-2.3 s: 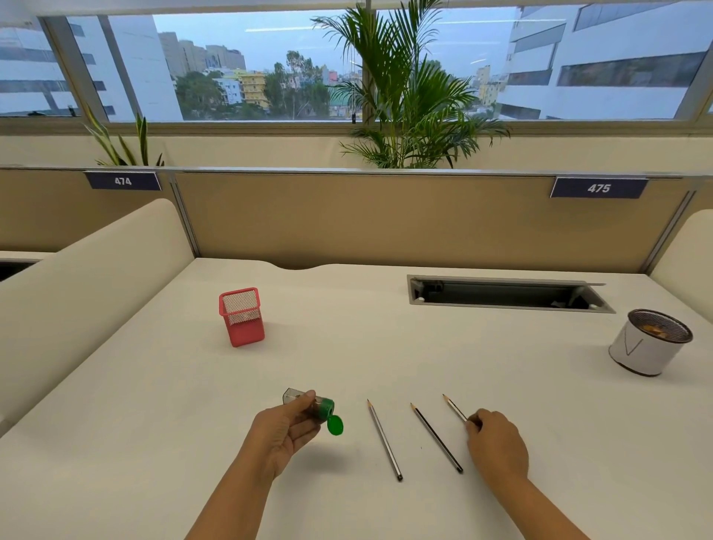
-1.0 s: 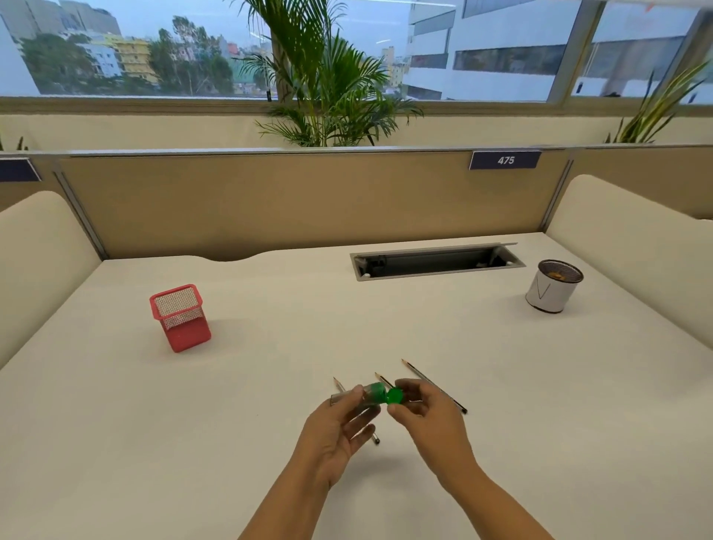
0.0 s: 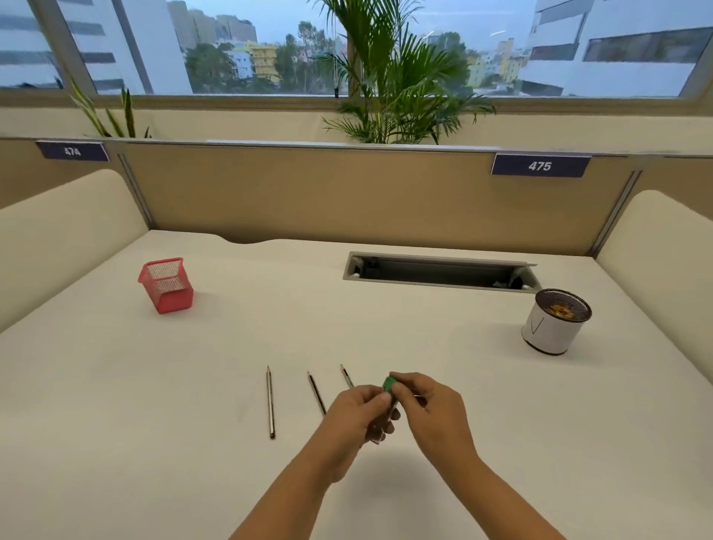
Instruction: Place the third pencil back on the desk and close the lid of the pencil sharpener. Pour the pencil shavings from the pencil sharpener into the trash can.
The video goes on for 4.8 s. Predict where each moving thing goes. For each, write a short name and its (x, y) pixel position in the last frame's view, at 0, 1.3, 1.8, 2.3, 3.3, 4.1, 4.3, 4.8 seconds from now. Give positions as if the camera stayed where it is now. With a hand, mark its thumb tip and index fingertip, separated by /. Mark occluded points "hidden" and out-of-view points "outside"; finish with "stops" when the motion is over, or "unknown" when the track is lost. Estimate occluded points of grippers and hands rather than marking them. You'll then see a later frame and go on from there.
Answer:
clear pencil sharpener body: (381, 405) hidden (448, 344) (547, 288) (570, 271) (553, 276) (553, 279) (581, 277)
green sharpener lid: (389, 384) (388, 388) (461, 330) (559, 281) (585, 279) (586, 282) (589, 285) (593, 282)
left hand: (389, 394)/(401, 403) (381, 400)/(390, 405) (467, 342)/(470, 336) (559, 294)/(561, 284) (568, 275)/(573, 262) (542, 273)/(534, 277) (544, 278)/(532, 267) (589, 270)/(580, 250)
right hand: (396, 384)/(386, 375) (381, 384)/(380, 393) (449, 319)/(450, 329) (559, 269)/(549, 286) (584, 282)/(583, 268) (597, 280)/(579, 286) (597, 277)/(584, 284) (575, 277)/(575, 268)

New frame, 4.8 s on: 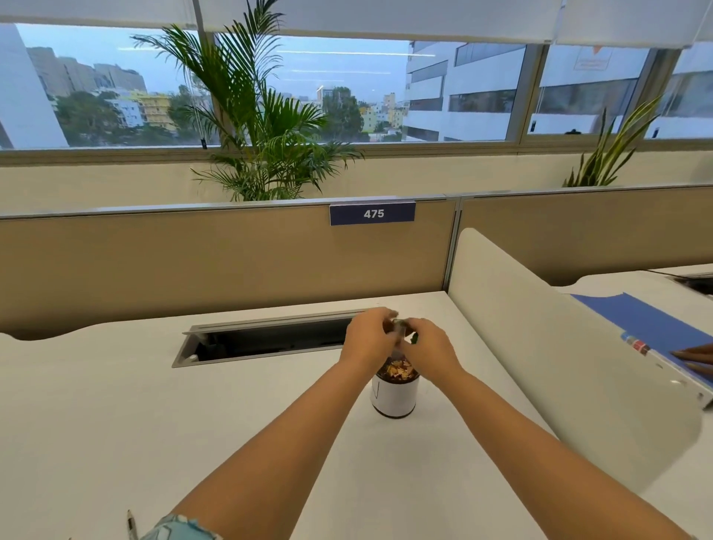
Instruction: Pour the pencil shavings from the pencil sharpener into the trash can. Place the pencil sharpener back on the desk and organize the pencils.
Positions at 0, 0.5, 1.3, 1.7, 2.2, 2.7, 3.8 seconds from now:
clear pencil sharpener body: (398, 335) (393, 336) (380, 337) (343, 353) (219, 441) (131, 511) outside
green sharpener lid: (412, 337) (411, 341) (400, 339) (359, 368) (295, 413) (201, 488) (102, 523)
left hand: (401, 328)/(395, 305) (379, 312)/(391, 312) (391, 340)/(374, 326) (334, 351)/(331, 347) (202, 448)/(212, 439) (113, 517)/(123, 507) outside
right hand: (393, 336)/(396, 324) (389, 336)/(398, 327) (382, 339)/(387, 323) (372, 352)/(384, 334) (277, 431)/(280, 406) (160, 523)/(185, 490) outside/(78, 512)

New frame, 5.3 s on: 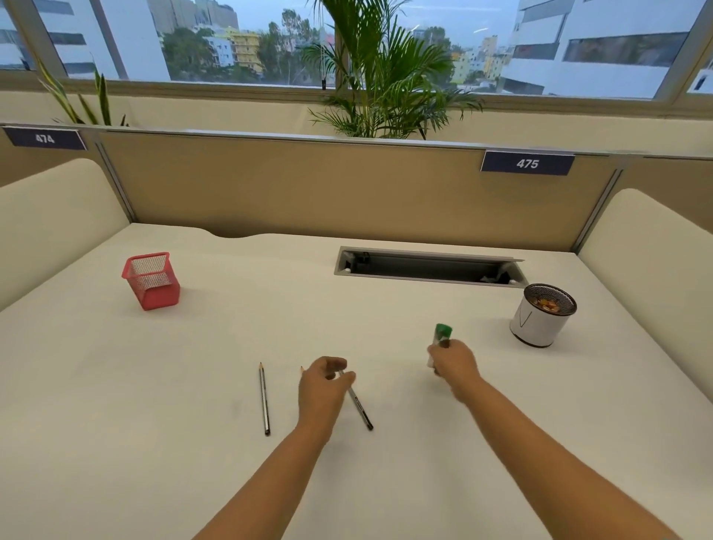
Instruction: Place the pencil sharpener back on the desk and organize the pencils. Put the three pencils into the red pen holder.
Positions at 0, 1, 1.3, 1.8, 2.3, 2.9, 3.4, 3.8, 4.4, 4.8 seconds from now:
clear pencil sharpener body: (436, 350) (466, 342) (474, 340) stops
green sharpener lid: (442, 332) (463, 326) stops
grey patterned pencil: (356, 402) (356, 402) (356, 402) (334, 382) (300, 372) (262, 335) (257, 345) (245, 355) (242, 345) (179, 288)
black pencil: (313, 387) (313, 387) (313, 387) (313, 387) (304, 382) (275, 345) (275, 352) (262, 362) (258, 352) (203, 294)
silver striped pencil: (264, 399) (264, 399) (264, 399) (264, 399) (264, 399) (264, 399) (264, 399) (266, 400) (247, 361) (196, 310)
left hand: (352, 374)/(348, 363) (282, 394)/(285, 384) (258, 393)/(262, 384) (200, 396)/(205, 366) (194, 397)/(205, 366) (187, 395)/(205, 364) (189, 394)/(205, 363) (194, 393)/(205, 365) (194, 392)/(200, 361) (145, 388)/(157, 356)
right hand: (432, 348)/(434, 351) (469, 335)/(480, 322) (402, 341)/(401, 336) (353, 384)/(360, 385) (307, 383)/(320, 385) (283, 350)/(282, 354) (259, 359)/(279, 359) (260, 368)/(262, 378) (247, 341)/(241, 345) (195, 283)/(187, 291)

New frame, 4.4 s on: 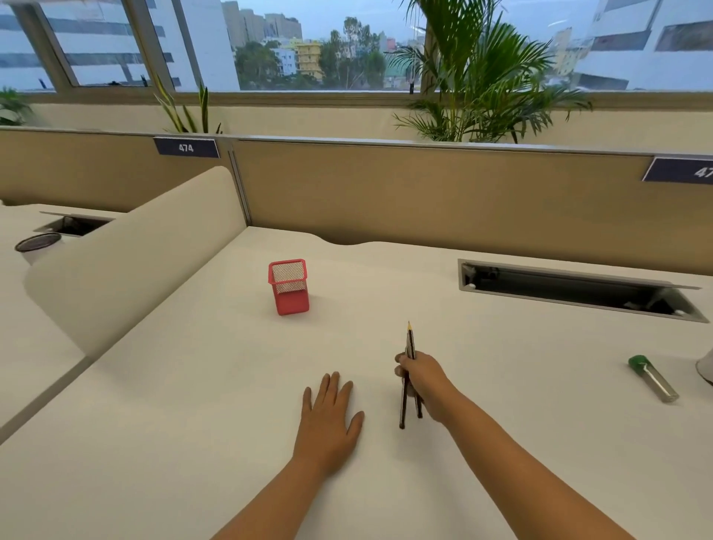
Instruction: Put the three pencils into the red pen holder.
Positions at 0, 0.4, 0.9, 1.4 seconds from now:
grey patterned pencil: (414, 367) (356, 303) (290, 232) (281, 259)
black pencil: (414, 373) (361, 307) (293, 236) (286, 267)
silver striped pencil: (405, 382) (356, 323) (280, 245) (280, 272)
left hand: (359, 411)/(349, 375) (310, 400)/(307, 364) (292, 374)/(293, 345) (298, 351)/(299, 327)
right hand: (403, 360)/(395, 363) (355, 295)/(342, 302) (283, 232)/(287, 237) (276, 271)/(291, 266)

